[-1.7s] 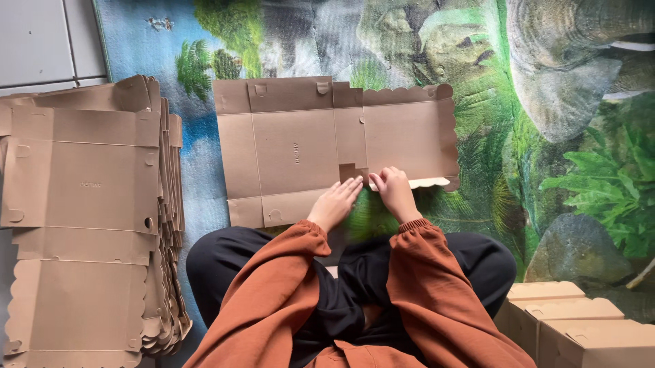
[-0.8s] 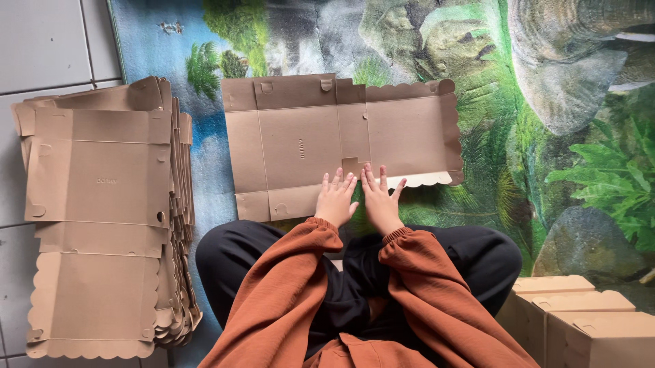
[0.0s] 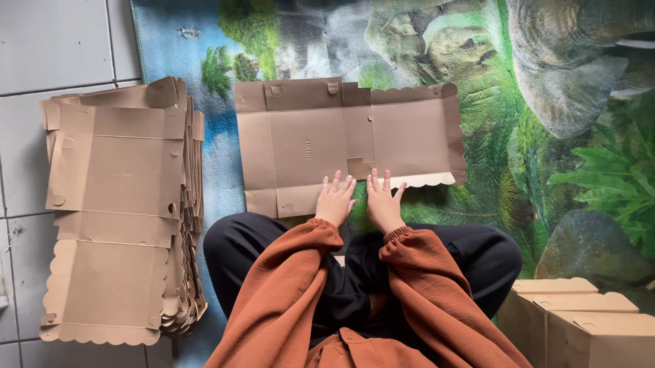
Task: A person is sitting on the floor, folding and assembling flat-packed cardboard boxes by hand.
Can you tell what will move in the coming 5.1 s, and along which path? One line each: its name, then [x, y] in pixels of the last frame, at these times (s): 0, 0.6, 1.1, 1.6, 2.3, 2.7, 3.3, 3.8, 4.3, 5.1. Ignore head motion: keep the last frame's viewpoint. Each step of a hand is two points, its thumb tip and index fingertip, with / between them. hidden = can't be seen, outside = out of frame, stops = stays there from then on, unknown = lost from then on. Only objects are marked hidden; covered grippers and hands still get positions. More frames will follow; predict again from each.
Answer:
brown cardboard box blank with scalloped lid: [354, 140] [384, 137] [398, 142] stops
left hand: [354, 201]/[354, 180] [340, 190]/[344, 184] [347, 204]/[343, 174] [346, 187]/[334, 167] [340, 177]/[338, 153] [354, 201]/[355, 176] [357, 196]/[353, 176] [347, 191]/[338, 174] [334, 188]/[325, 174] [341, 187]/[337, 161]
right hand: [377, 205]/[370, 177] [398, 200]/[395, 176] [396, 175]/[395, 162] [377, 214]/[374, 172] [378, 170]/[388, 177] [392, 170]/[394, 166] [365, 196]/[359, 176] [388, 204]/[374, 176] [389, 206]/[375, 178] [377, 183]/[374, 160]

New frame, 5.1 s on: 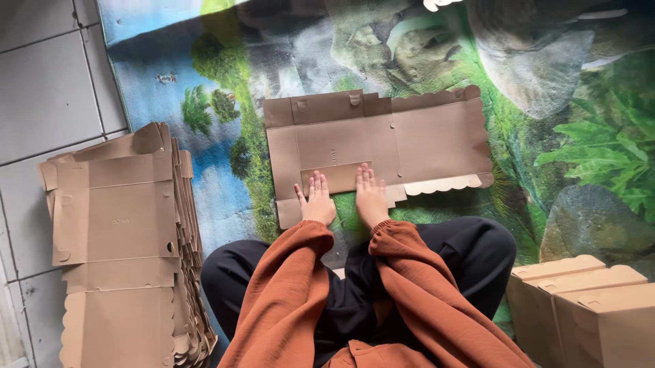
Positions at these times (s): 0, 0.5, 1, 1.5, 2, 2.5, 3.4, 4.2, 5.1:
brown cardboard box blank with scalloped lid: [378, 149] [382, 153] [379, 147] [320, 126] [310, 126] [307, 129] [308, 125] [305, 98] [311, 94]
left hand: [331, 200]/[323, 176] [285, 211]/[272, 195] [297, 197]/[288, 194] [310, 210]/[306, 208] [344, 228]/[345, 222] [340, 235]/[344, 226] [308, 203]/[316, 189] [247, 169]/[242, 167] [276, 187]/[273, 182]
right hand: [365, 191]/[359, 169] [388, 208]/[376, 193] [359, 216]/[360, 212] [366, 214]/[368, 210] [383, 207]/[381, 207] [374, 224]/[373, 210] [338, 235]/[336, 218] [342, 210]/[334, 186] [357, 207]/[343, 177]

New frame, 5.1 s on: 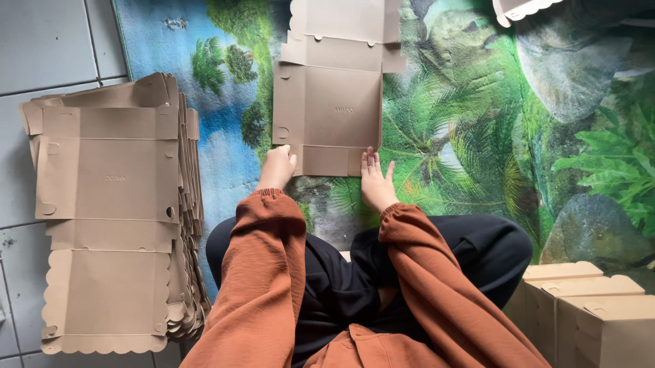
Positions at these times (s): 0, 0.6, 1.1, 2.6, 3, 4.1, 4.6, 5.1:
left hand: [293, 158]/[290, 151] [297, 162]/[293, 157] [341, 190]/[320, 160] [343, 200]/[325, 157] [343, 197]/[325, 156] [311, 172]/[314, 158] [271, 153]/[272, 140] [273, 134]/[264, 117]
right hand: [374, 188]/[364, 155] [382, 190]/[375, 162] [393, 202]/[385, 172] [388, 196]/[383, 169] [386, 198]/[383, 168] [389, 182]/[384, 169] [299, 120]/[296, 90] [280, 132]/[289, 91]

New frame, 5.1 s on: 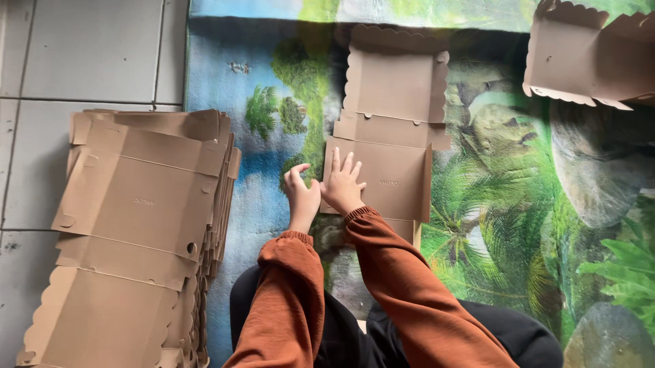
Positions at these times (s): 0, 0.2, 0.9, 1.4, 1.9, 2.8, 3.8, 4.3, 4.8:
brown cardboard box blank with scalloped lid: [390, 137] [390, 141] [365, 203] [363, 196] [363, 194] [364, 193] [366, 200] [368, 197] [376, 221]
left hand: [312, 185]/[307, 167] [319, 186]/[328, 170] [373, 240]/[379, 231] [390, 262]/[402, 231] [390, 258]/[398, 229] [389, 257]/[385, 227] [341, 258]/[345, 228] [352, 237]/[351, 237] [373, 252]/[370, 253]
right hand: [320, 185]/[337, 149] [350, 207]/[345, 170] [421, 249]/[409, 233] [415, 223]/[419, 207] [402, 259]/[403, 226] [423, 262]/[423, 228] [415, 268]/[419, 237] [396, 243]/[392, 226] [405, 276]/[416, 274]

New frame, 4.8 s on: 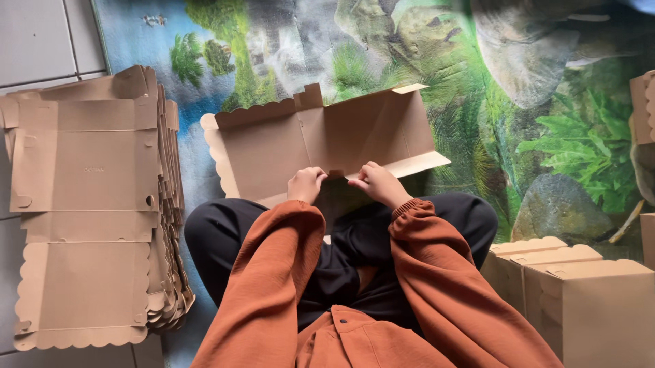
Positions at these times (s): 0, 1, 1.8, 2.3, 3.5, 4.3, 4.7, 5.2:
brown cardboard box blank with scalloped lid: [319, 143] [322, 133] [322, 130] [331, 124] [347, 127] [350, 122] stops
left hand: [326, 175]/[324, 177] [333, 194]/[328, 169] [332, 192]/[322, 168] [333, 188]/[330, 162] [309, 167]/[307, 168] [300, 181]/[300, 161] [291, 187]/[286, 165] [293, 191]/[286, 165]
right hand: [353, 184]/[363, 181] [338, 194]/[332, 172] [353, 195]/[338, 166] [362, 181]/[346, 160] [346, 186]/[322, 172] [338, 186]/[319, 161] [342, 188]/[323, 160] [339, 187]/[326, 162]

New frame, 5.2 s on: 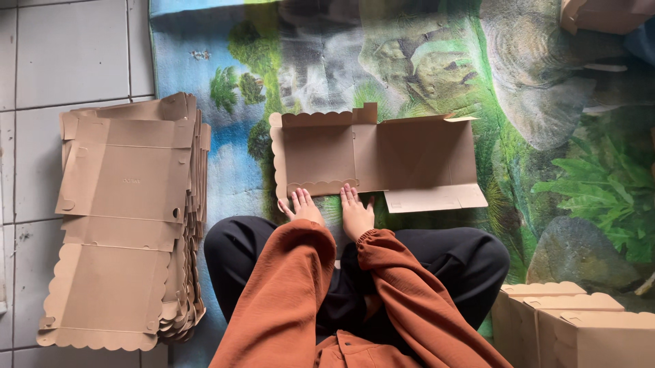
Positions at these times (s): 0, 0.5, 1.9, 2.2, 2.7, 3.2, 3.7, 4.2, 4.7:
brown cardboard box blank with scalloped lid: [369, 156] [370, 157] [363, 122] [368, 126] [378, 117] stops
left hand: [309, 215]/[304, 190] [304, 215]/[304, 190] [341, 204]/[337, 207] [316, 201]/[296, 201] [320, 199]/[315, 189] [324, 209]/[320, 198] [332, 222]/[330, 199] [335, 223]/[329, 195] [329, 226]/[329, 200]
right hand: [353, 214]/[342, 190] [351, 213]/[341, 190] [373, 195]/[374, 193] [374, 199]/[390, 201] [387, 212]/[400, 197] [376, 224]/[389, 204] [371, 232]/[378, 209] [375, 227]/[378, 208] [376, 211]/[375, 212]

